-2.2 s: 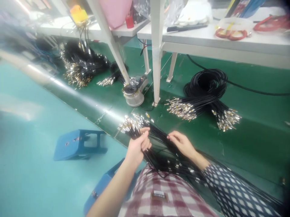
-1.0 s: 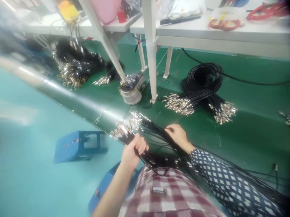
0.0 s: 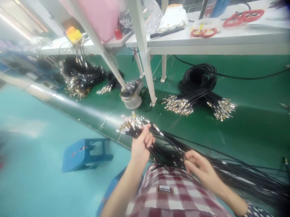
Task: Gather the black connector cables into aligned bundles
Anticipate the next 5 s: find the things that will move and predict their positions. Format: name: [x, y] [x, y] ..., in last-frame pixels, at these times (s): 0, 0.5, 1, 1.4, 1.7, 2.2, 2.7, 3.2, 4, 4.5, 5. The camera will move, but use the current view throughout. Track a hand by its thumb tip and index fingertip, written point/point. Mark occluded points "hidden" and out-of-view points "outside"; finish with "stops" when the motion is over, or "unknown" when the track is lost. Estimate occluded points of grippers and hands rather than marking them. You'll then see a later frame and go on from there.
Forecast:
single black connector cable: [186, 157] [184, 156] [182, 151] [180, 149] [178, 152] [178, 155] [172, 146] hidden hidden hidden hidden
left hand: [149, 127]/[151, 127] [157, 133]/[155, 134] [159, 130]/[156, 131] [163, 134]/[161, 133] [162, 132]/[163, 131] [154, 130]/[155, 131] [156, 131]/[156, 131] [153, 129]/[152, 133] [154, 130]/[153, 133] [151, 128]/[151, 132] [145, 131]/[145, 140]
right hand: [183, 159]/[184, 161] [185, 152]/[177, 159] [174, 144]/[172, 150] [172, 140]/[172, 148] [167, 142]/[168, 150] [170, 151]/[171, 157] [165, 146]/[169, 148] [170, 147]/[172, 152] [170, 150]/[171, 156] [168, 154]/[166, 151] [161, 148]/[163, 157]

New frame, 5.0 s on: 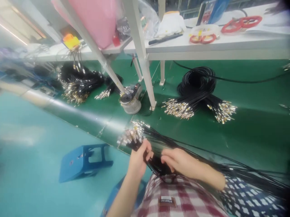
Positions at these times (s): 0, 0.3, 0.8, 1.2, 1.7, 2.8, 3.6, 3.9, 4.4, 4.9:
bundle of black connector cables: [150, 160] [141, 160] [148, 151] [151, 151] [145, 156] [150, 156] [140, 166] [139, 168] [137, 167] [139, 165]
left hand: [147, 139]/[147, 149] [135, 143]/[137, 157] [148, 132]/[149, 131] [153, 133]/[155, 132] [142, 138]/[142, 140] [152, 136]/[149, 137] [134, 151]/[136, 153] [133, 151]/[134, 154] [132, 152]/[135, 159] [138, 148]/[139, 145]
right hand: [164, 158]/[167, 167] [165, 139]/[167, 140] [169, 147]/[171, 152] [166, 149]/[169, 154] [158, 150]/[161, 152] [170, 154]/[173, 156] [158, 153]/[162, 154] [152, 147]/[154, 151] [148, 153]/[151, 152] [156, 155]/[158, 157]

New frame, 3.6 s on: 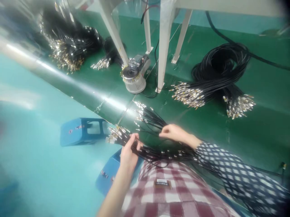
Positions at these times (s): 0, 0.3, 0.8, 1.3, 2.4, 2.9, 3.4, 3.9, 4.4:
left hand: [135, 135]/[137, 136] [134, 135]/[135, 138] [134, 135]/[135, 143] [140, 132]/[140, 129] [135, 134]/[139, 138] [142, 131]/[144, 129] [145, 132]/[145, 134] [147, 135]/[147, 129] [141, 133]/[143, 135]
right hand: [159, 138]/[162, 140] [154, 132]/[155, 135] [148, 136]/[151, 136] [158, 141]/[159, 143] [152, 134]/[153, 136] [162, 143]/[164, 144] [149, 139]/[152, 142] [149, 140]/[150, 146] [162, 145]/[161, 143]

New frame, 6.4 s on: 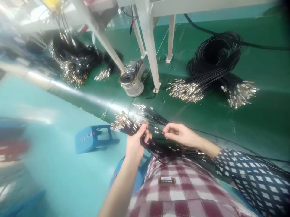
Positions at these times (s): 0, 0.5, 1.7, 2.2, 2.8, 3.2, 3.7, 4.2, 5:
left hand: [146, 125]/[144, 128] [149, 127]/[145, 130] [152, 124]/[150, 128] [152, 126]/[151, 125] [152, 127]/[151, 127] [156, 129]/[156, 124] [144, 134]/[143, 143] [146, 122]/[146, 117] [147, 121]/[149, 121]
right hand: [163, 135]/[165, 136] [150, 126]/[151, 131] [155, 127]/[160, 136] [158, 128]/[160, 133] [158, 136]/[158, 135] [156, 133]/[156, 140] [162, 122]/[164, 122] [182, 131]/[179, 136] [179, 145]/[176, 149]

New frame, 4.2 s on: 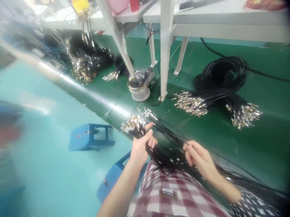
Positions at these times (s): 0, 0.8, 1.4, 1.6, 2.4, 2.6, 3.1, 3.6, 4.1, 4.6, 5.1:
bundle of black connector cables: [149, 148] [151, 150] [152, 150] [153, 150] [141, 151] [146, 149] [151, 146] [151, 147] [152, 147] [153, 147] [154, 144]
single black connector cable: hidden hidden hidden hidden [171, 130] [179, 138] [184, 161] [185, 161] [190, 164] [179, 155] [186, 156]
left hand: [153, 130]/[153, 124] [155, 129]/[156, 129] [158, 132]/[158, 132] [159, 134]/[158, 136] [141, 134]/[141, 142] [148, 131]/[148, 130] [155, 126]/[157, 125] [154, 128]/[154, 126] [159, 130]/[156, 133] [162, 131]/[158, 132] [163, 128]/[168, 127]
right hand: [187, 145]/[184, 149] [183, 159]/[179, 163] [183, 160]/[180, 166] [165, 147]/[165, 148] [168, 130]/[169, 132] [177, 138]/[178, 141] [182, 164]/[183, 166] [184, 164]/[184, 163] [189, 170]/[194, 176] [165, 142]/[166, 149] [180, 150]/[186, 159]

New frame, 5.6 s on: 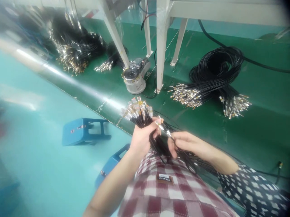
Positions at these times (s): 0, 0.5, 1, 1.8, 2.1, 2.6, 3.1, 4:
single black connector cable: [178, 147] [180, 139] [182, 143] [176, 140] [176, 138] [178, 141] [174, 138] [172, 139]
right hand: [170, 141]/[172, 150] [167, 122]/[167, 132] [167, 126]/[169, 133] [161, 127]/[163, 132] [159, 128]/[162, 132] [165, 135]/[168, 142] [159, 126]/[158, 134] [160, 125]/[158, 133]

